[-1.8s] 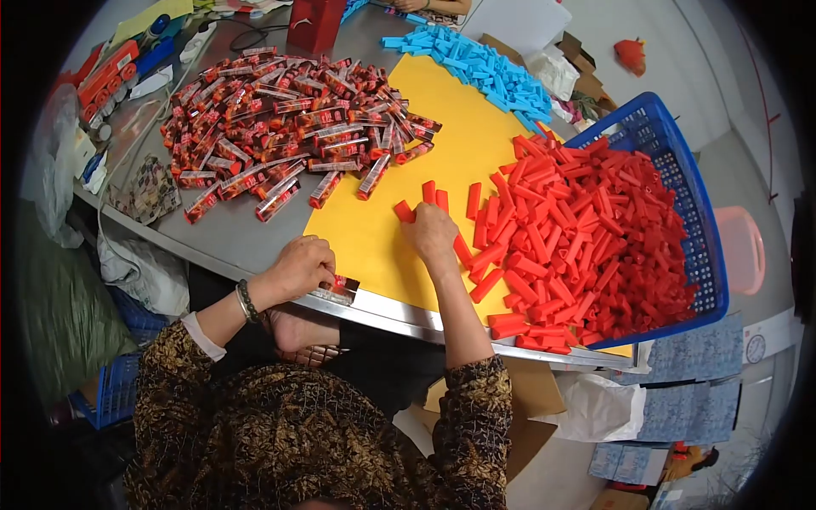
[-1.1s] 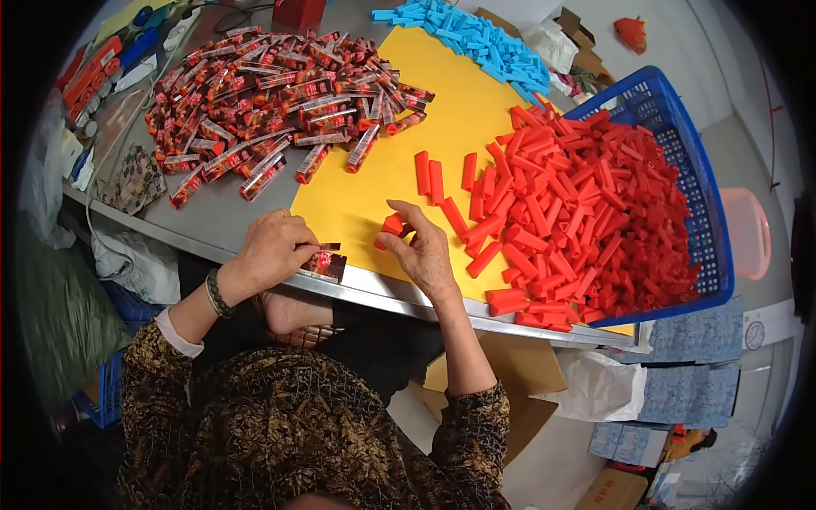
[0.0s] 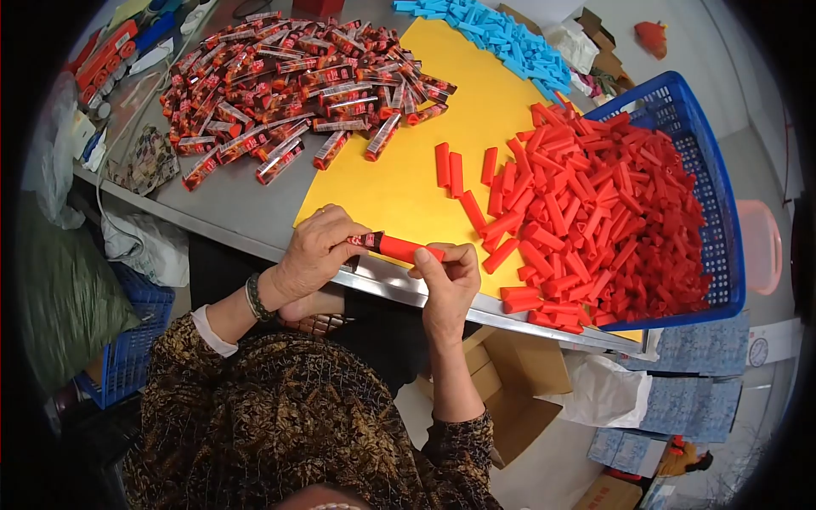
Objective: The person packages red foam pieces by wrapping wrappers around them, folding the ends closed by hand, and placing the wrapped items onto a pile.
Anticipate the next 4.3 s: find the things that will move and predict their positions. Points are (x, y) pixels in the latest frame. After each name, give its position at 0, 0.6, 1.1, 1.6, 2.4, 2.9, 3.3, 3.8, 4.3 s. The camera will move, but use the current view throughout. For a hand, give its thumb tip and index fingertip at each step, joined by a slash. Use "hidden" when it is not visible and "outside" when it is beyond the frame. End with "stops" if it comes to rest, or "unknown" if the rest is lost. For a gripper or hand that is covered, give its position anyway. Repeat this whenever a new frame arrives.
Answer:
red foam piece: (442, 164) (442, 164) (442, 164) (442, 164) (444, 157) (423, 183) (431, 218) (414, 238) (401, 234)
printed wrapper sleeve: (362, 241) (374, 252) (376, 251) (323, 198) hidden hidden hidden hidden hidden
printed wrapper sleeve: hidden hidden hidden (338, 252) (338, 252) (345, 250) (342, 250) (342, 236) (350, 229)
left hand: (357, 247)/(366, 232) (373, 255)/(382, 244) (375, 255)/(386, 248) (325, 201)/(332, 191) (340, 254)/(340, 238) (338, 240)/(336, 237) (334, 241)/(332, 236) (342, 235)/(336, 232) (347, 241)/(335, 235)
right hand: (418, 250)/(436, 256) (385, 261)/(400, 242) (384, 262)/(392, 245) (368, 257)/(380, 231) (438, 169)/(455, 158) (425, 197)/(431, 183) (421, 231)/(427, 208) (419, 238)/(431, 218) (414, 252)/(429, 240)

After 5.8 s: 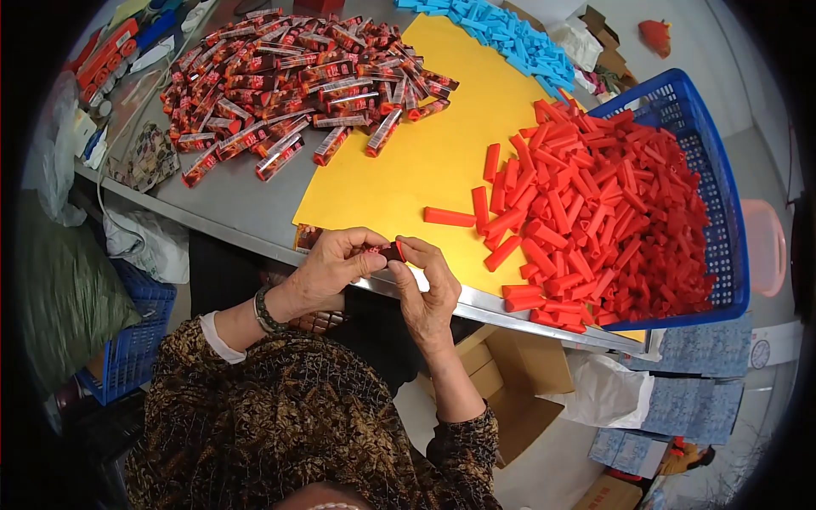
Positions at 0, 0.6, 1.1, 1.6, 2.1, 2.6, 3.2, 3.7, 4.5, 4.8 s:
red foam piece: (449, 218) (449, 218) (449, 218) (440, 217) (435, 233) (420, 241) (408, 237) (400, 253) (407, 249) hidden
printed wrapper sleeve: (309, 237) (309, 237) (309, 237) (309, 237) (349, 254) (332, 232) (345, 224) (359, 240) (386, 255) (387, 255)
left hand: (382, 261)/(392, 253) (379, 255)/(388, 245) (309, 87)/(310, 48) (341, 247)/(343, 230) (326, 234)/(334, 238) (334, 227)/(326, 226) (353, 232)/(341, 230) (360, 241)/(349, 230) (378, 260)/(386, 247) (381, 260)/(391, 249)
right hand: (391, 263)/(403, 250) (389, 255)/(394, 243) (380, 260)/(384, 245) (449, 223)/(444, 204) (428, 238)/(432, 210) (427, 245)/(438, 231) (417, 256)/(437, 244) (407, 270)/(423, 257) (399, 259)/(415, 246) (392, 259)/(403, 248)

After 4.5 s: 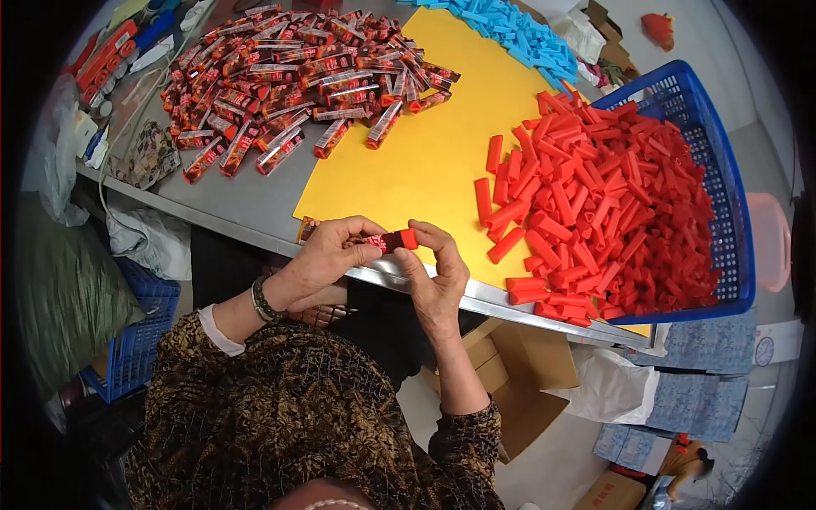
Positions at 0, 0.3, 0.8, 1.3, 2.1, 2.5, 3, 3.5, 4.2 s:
red foam piece: (483, 200) (483, 200) (483, 200) (483, 200) (448, 213) (433, 225) (401, 235) (398, 242) hidden
printed wrapper sleeve: (380, 242) (381, 241) (313, 163) hidden hidden hidden hidden hidden hidden
printed wrapper sleeve: (310, 229) (310, 229) (310, 229) (310, 229) (349, 225) (349, 218) (350, 222) (367, 242) (372, 244)
left hand: (379, 252)/(386, 239) (381, 252)/(391, 241) (340, 183)/(342, 171) (330, 232)/(334, 212) (343, 224)/(341, 218) (350, 225)/(340, 224) (355, 233)/(346, 224) (380, 252)/(386, 236) (379, 247)/(387, 243)
right hand: (399, 250)/(416, 237) (393, 251)/(404, 240) (410, 248)/(417, 232) (463, 221)/(467, 216) (439, 226)/(449, 208) (437, 228)/(449, 212) (407, 254)/(424, 241) (392, 254)/(419, 227) (387, 257)/(396, 242)

